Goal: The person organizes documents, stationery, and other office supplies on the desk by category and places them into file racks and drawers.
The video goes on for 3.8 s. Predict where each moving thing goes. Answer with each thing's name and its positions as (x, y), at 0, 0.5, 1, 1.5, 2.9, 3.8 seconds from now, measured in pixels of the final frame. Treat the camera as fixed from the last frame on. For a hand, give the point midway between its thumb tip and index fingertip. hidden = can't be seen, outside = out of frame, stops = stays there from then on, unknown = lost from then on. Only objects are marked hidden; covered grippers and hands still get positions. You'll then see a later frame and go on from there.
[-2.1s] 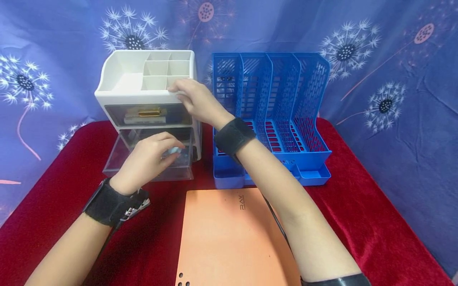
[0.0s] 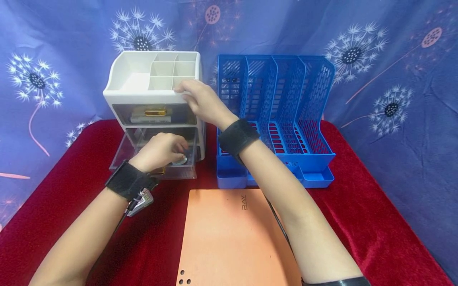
translucent middle drawer with gold handle: (155, 157) (155, 157) (155, 157) (156, 158) (156, 153) (161, 142)
left hand: (187, 154) (175, 150) (164, 171) (157, 175) (156, 162) (165, 147)

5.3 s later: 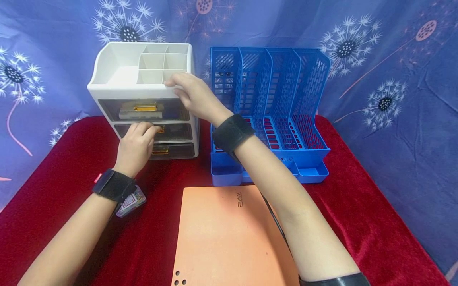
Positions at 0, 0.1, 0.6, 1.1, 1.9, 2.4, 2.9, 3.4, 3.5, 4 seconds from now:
translucent bottom drawer with gold handle: (162, 150) (162, 150) (162, 150) (163, 151) (161, 154) (159, 159) (158, 166) (156, 169) stops
left hand: (156, 130) (157, 130) (164, 146) (165, 151) (165, 157) (164, 165) (162, 178) (161, 184) stops

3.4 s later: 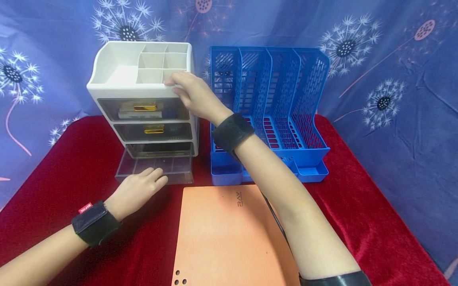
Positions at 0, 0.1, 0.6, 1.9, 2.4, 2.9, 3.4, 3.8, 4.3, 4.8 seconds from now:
small clear box of colored clips: hidden hidden hidden (130, 198) (130, 198) (134, 204) (142, 205) (144, 183) (149, 160) (159, 150)
left hand: (161, 184) (161, 185) (158, 184) (130, 201) (132, 201) (136, 208) (145, 208) (150, 186) (154, 160) (162, 151)

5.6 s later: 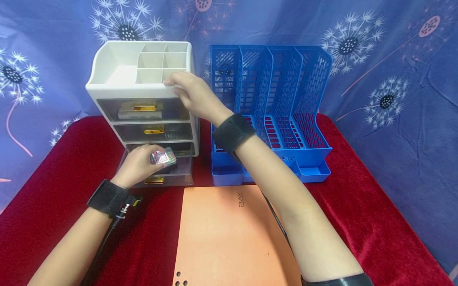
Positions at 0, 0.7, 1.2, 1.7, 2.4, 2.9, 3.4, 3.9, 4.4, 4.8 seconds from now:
translucent bottom drawer with gold handle: (156, 171) (156, 171) (156, 171) (156, 171) (156, 171) (154, 170) (154, 169) (154, 167) (155, 164) (158, 159)
left hand: (165, 159) (167, 164) (167, 165) (164, 160) (163, 175) (162, 185) (159, 187) (159, 183) (160, 175) (164, 167)

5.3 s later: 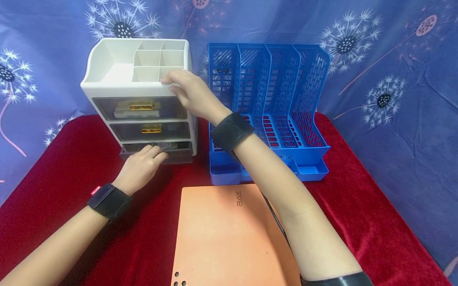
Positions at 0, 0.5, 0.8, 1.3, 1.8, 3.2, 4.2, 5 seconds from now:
left hand: (163, 158) (164, 153) (164, 152) (164, 151) (164, 149) (157, 164) (167, 198) (178, 218)
right hand: (169, 83) (169, 84) (169, 83) (170, 84) (169, 83) (168, 85) (211, 145) (279, 214)

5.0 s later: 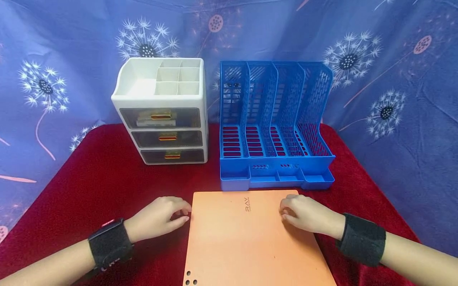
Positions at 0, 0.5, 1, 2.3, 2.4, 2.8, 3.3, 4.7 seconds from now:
orange folder: (253, 242) (253, 242) (253, 239) (253, 235) (253, 234) (251, 232) (244, 224) (213, 183)
left hand: (192, 219) (193, 221) (195, 219) (198, 215) (198, 215) (196, 210) (186, 200) (141, 157)
right hand: (287, 218) (307, 215) (314, 210) (305, 210) (304, 209) (302, 205) (303, 196) (301, 172)

